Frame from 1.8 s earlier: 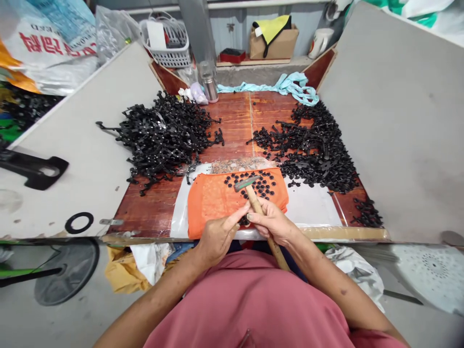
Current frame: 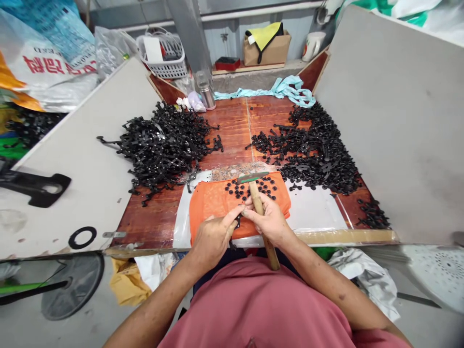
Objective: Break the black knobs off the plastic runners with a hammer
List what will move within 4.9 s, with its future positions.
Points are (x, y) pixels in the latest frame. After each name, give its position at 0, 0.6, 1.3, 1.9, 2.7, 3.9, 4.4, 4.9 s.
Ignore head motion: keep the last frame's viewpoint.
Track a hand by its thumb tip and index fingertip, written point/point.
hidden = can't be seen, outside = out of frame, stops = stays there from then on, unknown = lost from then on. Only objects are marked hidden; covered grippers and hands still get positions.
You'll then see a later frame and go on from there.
wooden-handled hammer: (257, 202) (255, 221) (254, 224) (253, 224) (254, 224) (246, 190) (262, 182) (337, 139)
black plastic runner with knobs: (238, 220) (222, 195) (224, 195) (225, 194) (224, 194) (223, 197) (212, 185) hidden
left hand: (234, 223)/(242, 210) (214, 181)/(214, 186) (218, 181)/(219, 185) (217, 180)/(219, 185) (217, 180)/(218, 184) (219, 180)/(218, 181) (205, 167)/(206, 173) unknown
right hand: (241, 211)/(247, 205) (258, 227)/(252, 225) (256, 229)/(246, 220) (255, 229)/(246, 222) (255, 229)/(246, 225) (243, 191)/(234, 179) (262, 187)/(256, 179) (327, 145)/(330, 147)

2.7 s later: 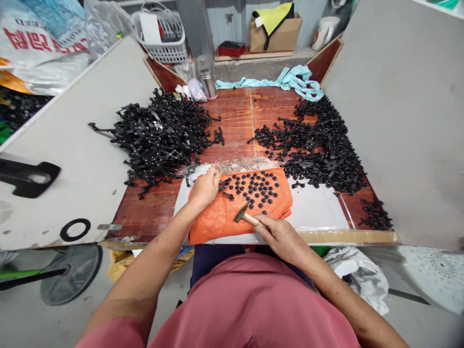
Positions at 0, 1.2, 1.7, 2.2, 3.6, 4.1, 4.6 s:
wooden-handled hammer: (254, 221) (247, 186) (264, 178) (344, 136) (272, 205) (260, 224) (261, 224)
black plastic runner with knobs: (224, 189) (222, 192) (211, 180) hidden hidden hidden hidden
left hand: (217, 175)/(218, 179) (219, 175)/(218, 176) (205, 161)/(206, 166) unknown
right hand: (255, 226)/(246, 222) (244, 187)/(235, 174) (264, 183)/(258, 175) (333, 142)/(336, 144) (270, 213)/(261, 208) (265, 230)/(253, 217) (265, 230)/(253, 217)

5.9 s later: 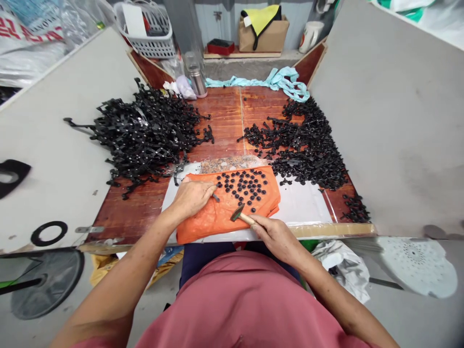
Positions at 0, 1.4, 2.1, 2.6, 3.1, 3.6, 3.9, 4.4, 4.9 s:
wooden-handled hammer: (249, 221) (240, 190) (278, 193) (273, 194) (268, 193) (244, 176) (235, 167) (237, 172) (234, 185)
black plastic runner with knobs: (215, 195) (215, 194) (211, 174) (213, 176) (214, 176) (215, 177) (213, 177) (198, 175) (213, 188)
left hand: (214, 187)/(210, 197) (215, 187)/(211, 196) (210, 177)/(210, 179) (212, 178)/(210, 182) (213, 178)/(212, 181) (214, 178)/(212, 181) (215, 178)/(212, 182) (202, 168)/(203, 165) (201, 184)/(205, 179)
right hand: (254, 224)/(241, 213) (236, 187)/(225, 174) (280, 198)/(274, 183) (276, 200)/(270, 184) (272, 199)/(264, 183) (246, 181)/(237, 165) (233, 175)/(225, 162) (230, 179)/(229, 178) (221, 197)/(223, 193)

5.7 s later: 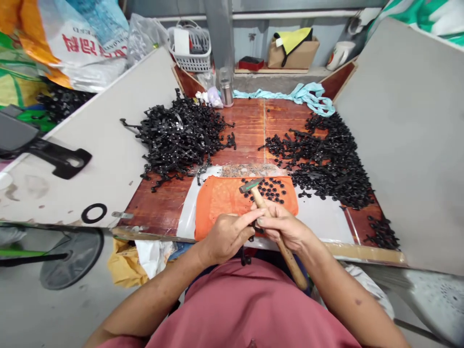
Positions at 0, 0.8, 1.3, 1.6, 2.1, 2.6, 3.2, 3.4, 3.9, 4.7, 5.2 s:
wooden-handled hammer: (264, 210) (296, 209) (295, 209) (295, 208) (295, 208) (265, 179) (260, 181) (289, 172) (337, 166) (353, 164) (284, 185)
black plastic runner with knobs: (247, 242) (237, 182) (239, 181) (239, 181) (240, 181) (239, 179) (239, 179) (228, 162) hidden hidden hidden
black plastic runner with knobs: hidden hidden hidden hidden hidden hidden hidden hidden hidden (334, 153) (255, 173)
left hand: (250, 228)/(262, 215) (237, 174)/(234, 180) (239, 174)/(238, 180) (239, 176)/(239, 181) (240, 176)/(240, 181) (240, 176)/(241, 176) (242, 177)/(242, 177) (223, 153)/(223, 154) (217, 163)/(217, 152) (277, 191)/(279, 181) (252, 182)/(254, 183)
right hand: (258, 221)/(256, 210) (288, 215)/(287, 211) (288, 215)/(287, 211) (290, 213)/(288, 214) (291, 213)/(290, 215) (266, 183)/(259, 166) (257, 182)/(251, 170) (288, 178)/(286, 174) (339, 170)/(328, 164) (331, 160)/(337, 161) (268, 187)/(271, 184)

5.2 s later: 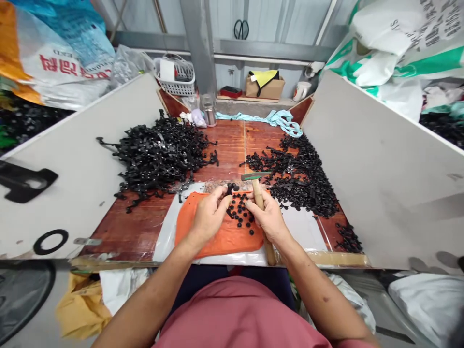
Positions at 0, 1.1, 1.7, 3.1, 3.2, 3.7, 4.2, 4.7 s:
wooden-handled hammer: (259, 199) (263, 220) (272, 229) (249, 199) (254, 202) (264, 217) (259, 221) (258, 222)
black plastic runner with knobs: (233, 189) (212, 218) (221, 215) (219, 208) stops
left hand: (230, 197)/(233, 198) (213, 208)/(214, 209) (222, 206)/(222, 206) (222, 206)/(224, 196) (222, 209)/(223, 195) (221, 206)/(219, 202) (223, 201)/(220, 200) (223, 202)/(218, 201)
right hand: (245, 202)/(248, 199) (256, 226)/(253, 222) (268, 234)/(265, 229) (250, 206)/(245, 190) (256, 208)/(251, 193) (266, 224)/(260, 209) (262, 226)/(255, 212) (260, 228)/(253, 214)

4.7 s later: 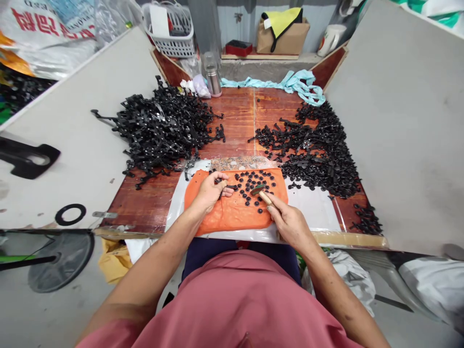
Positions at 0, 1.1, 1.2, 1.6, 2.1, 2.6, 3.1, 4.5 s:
wooden-handled hammer: (268, 201) (258, 197) (258, 197) (262, 186) (262, 187) (258, 194) (284, 201) (251, 176)
black plastic runner with knobs: (226, 186) (226, 185) (226, 185) (219, 181) (233, 195) (232, 185) (232, 175) (230, 178)
left hand: (230, 180)/(226, 179) (229, 183)/(229, 180) (229, 183)/(229, 180) (219, 177)/(222, 168) (228, 203)/(232, 187) (228, 190)/(232, 190) (227, 174)/(227, 180) (227, 178)/(226, 184)
right hand: (270, 207)/(263, 193) (253, 196)/(244, 179) (252, 197)/(243, 181) (251, 190)/(248, 181) (248, 193)/(248, 193) (255, 201)/(251, 190) (282, 205)/(278, 195) (254, 184)/(245, 166)

